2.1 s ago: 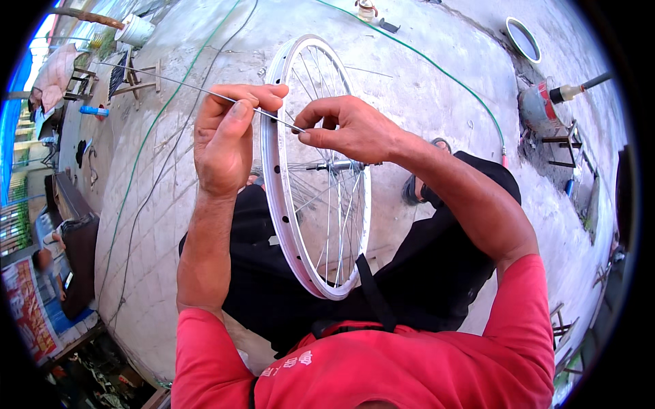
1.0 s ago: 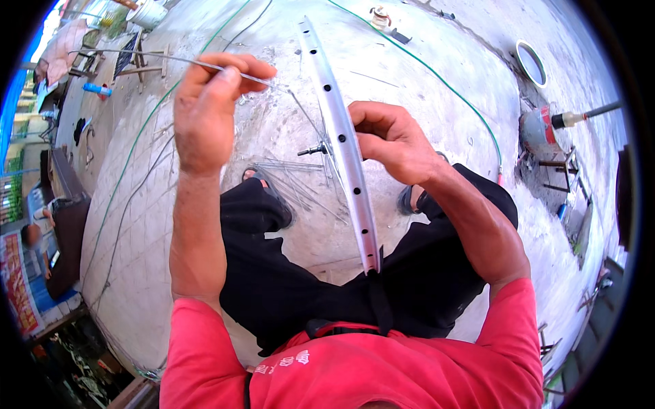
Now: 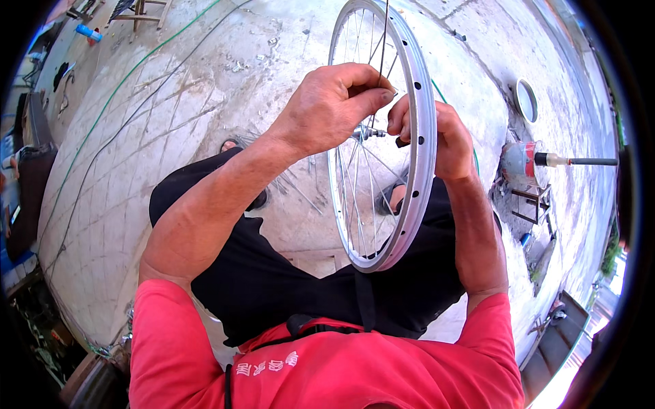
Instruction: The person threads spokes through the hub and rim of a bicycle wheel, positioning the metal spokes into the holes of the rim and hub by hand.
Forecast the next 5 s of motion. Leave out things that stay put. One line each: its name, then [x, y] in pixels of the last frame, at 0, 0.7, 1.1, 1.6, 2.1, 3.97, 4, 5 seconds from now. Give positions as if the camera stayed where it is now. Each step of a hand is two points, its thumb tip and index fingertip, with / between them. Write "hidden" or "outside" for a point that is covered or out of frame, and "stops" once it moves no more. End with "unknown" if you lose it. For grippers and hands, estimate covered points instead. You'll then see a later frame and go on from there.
silver spoked bicycle wheel: [377, 133] [380, 138] [386, 137] [409, 140] [408, 143] [412, 144] [412, 144] [409, 179]
thin metal spoke: [383, 56] [385, 64] [377, 68] [314, 79] [281, 104] [360, 161] [360, 161] [463, 157]
left hand: [386, 96]/[385, 94] [388, 104]/[387, 101] [380, 104]/[381, 102] [325, 104]/[333, 107] [297, 124]/[307, 129] [336, 179]/[332, 169] [336, 179]/[332, 169] [371, 147]/[365, 146]
right hand: [431, 118]/[399, 134] [462, 87]/[403, 81] [465, 95]/[420, 91] [508, 115]/[479, 115] [525, 115]/[492, 131] [521, 121]/[474, 137] [520, 121]/[472, 137] [576, 180]/[562, 188]

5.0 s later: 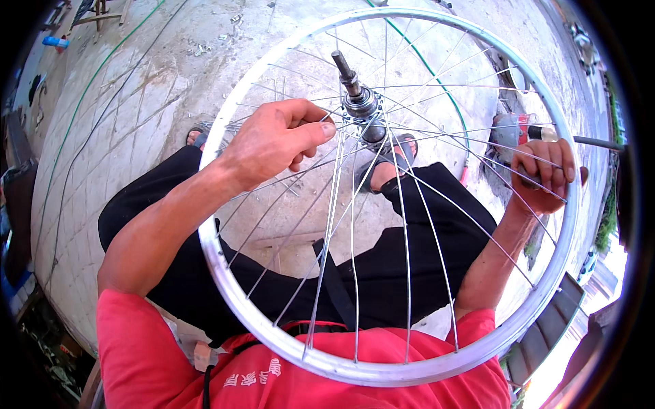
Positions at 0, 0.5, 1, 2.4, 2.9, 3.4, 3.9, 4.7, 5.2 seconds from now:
silver spoked bicycle wheel: [381, 169] [348, 150] [344, 142] [332, 145] [340, 144] [357, 143] [360, 141] [372, 143] [379, 154]
thin metal spoke: [450, 137] [433, 121] [436, 125] [433, 131] [446, 137] [455, 143] [458, 143] [475, 149] [474, 162]
left hand: [331, 131]/[326, 128] [296, 132]/[291, 124] [296, 124]/[285, 125] [287, 134]/[283, 130] [293, 141]/[282, 132] [300, 134]/[286, 131] [300, 134]/[288, 130] [317, 161]/[291, 132] [319, 145]/[294, 132]
right hand: [588, 173]/[571, 181] [575, 158]/[561, 153] [575, 160]/[557, 166] [558, 169]/[530, 207] [562, 164]/[536, 196] [570, 175]/[542, 208] [571, 175]/[543, 210] [582, 179]/[556, 210] [574, 173]/[545, 196]

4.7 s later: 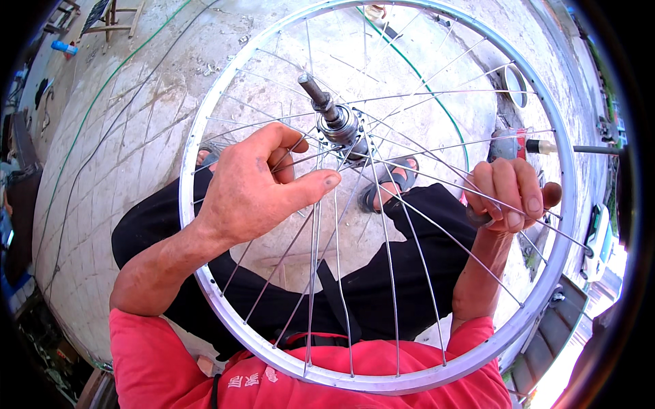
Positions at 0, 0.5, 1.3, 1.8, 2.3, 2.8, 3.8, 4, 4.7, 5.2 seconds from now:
silver spoked bicycle wheel: [366, 166] [373, 175] [388, 178] [384, 176] [352, 150] [345, 163] [330, 145] [331, 145] [338, 151] [321, 126]
thin metal spoke: [455, 169] [457, 179] [457, 163] [433, 158] [423, 169] [424, 175] [408, 156] [407, 160] [384, 178] [382, 120]
left hand: [320, 180]/[298, 154] [322, 166]/[300, 154] [277, 152]/[275, 151] [273, 147]/[274, 147] [269, 137]/[267, 144] [284, 142]/[280, 149] [259, 128]/[259, 134] [260, 128]/[260, 134] [235, 119]/[241, 127] [218, 111]/[226, 116]
right hand: [563, 188]/[535, 217] [557, 183]/[526, 206] [509, 141]/[473, 163] [506, 140]/[459, 147] [448, 163]/[432, 141] [445, 182]/[434, 172] [424, 154]/[415, 148] [423, 167]/[409, 156] [427, 162]/[376, 158] [393, 163]/[388, 120]

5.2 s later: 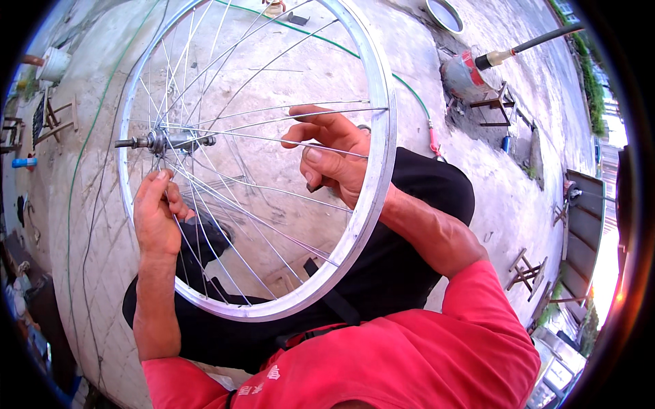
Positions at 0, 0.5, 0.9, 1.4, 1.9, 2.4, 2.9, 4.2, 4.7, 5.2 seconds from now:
silver spoked bicycle wheel: [241, 148] [244, 147] [244, 149] [280, 188] [252, 183] [232, 189] [215, 199] [250, 184] [215, 183] [217, 191]
thin metal spoke: [281, 120] [291, 123] [286, 126] [297, 142] [280, 147] [237, 131] [232, 141] [246, 155] [245, 178] [290, 175]
left hand: [161, 173]/[170, 174] [164, 174]/[174, 174] [170, 175]/[178, 177] [239, 195]/[244, 205] [237, 193]/[239, 200] [183, 195]/[158, 139] [174, 214]/[161, 175] [169, 226]/[157, 182] [145, 194]/[135, 165] [153, 196]/[138, 161]
right hand: [306, 153]/[290, 116] [303, 152]/[286, 113] [303, 154]/[289, 124] [330, 145]/[294, 108] [294, 96]/[272, 111] [242, 93]/[231, 101] [231, 110]/[229, 103] [237, 107]/[236, 145] [246, 164]/[266, 186] [287, 169]/[296, 181]

